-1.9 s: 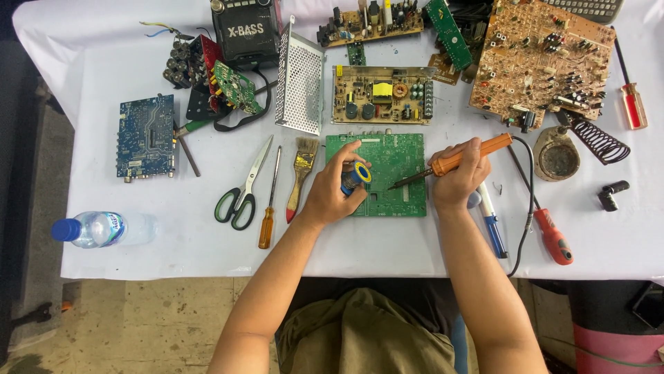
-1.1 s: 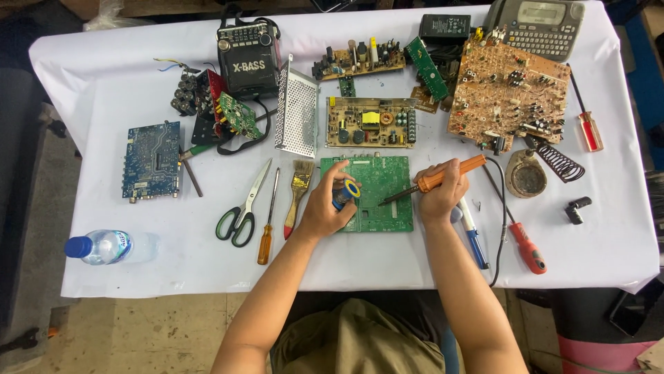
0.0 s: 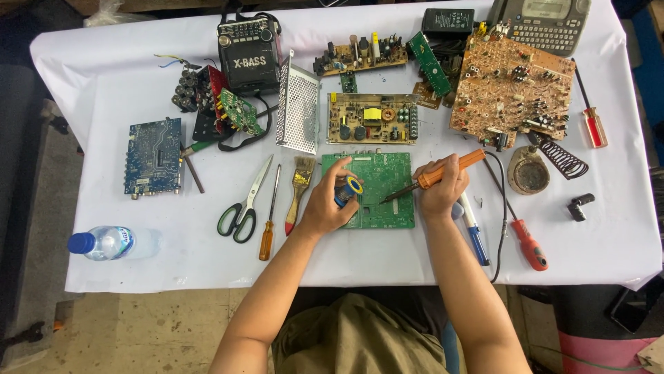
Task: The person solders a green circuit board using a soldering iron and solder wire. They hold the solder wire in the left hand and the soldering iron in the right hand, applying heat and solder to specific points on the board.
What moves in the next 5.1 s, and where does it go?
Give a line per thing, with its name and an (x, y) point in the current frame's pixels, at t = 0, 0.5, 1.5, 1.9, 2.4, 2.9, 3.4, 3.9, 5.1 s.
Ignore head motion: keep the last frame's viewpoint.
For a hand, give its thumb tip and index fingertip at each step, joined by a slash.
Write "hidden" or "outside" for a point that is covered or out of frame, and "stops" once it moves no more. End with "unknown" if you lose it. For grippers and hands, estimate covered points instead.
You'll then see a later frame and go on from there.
left hand: (353, 200)/(349, 159) (353, 202)/(351, 161) (352, 203)/(350, 159) (351, 204)/(349, 161) (362, 200)/(366, 168) stops

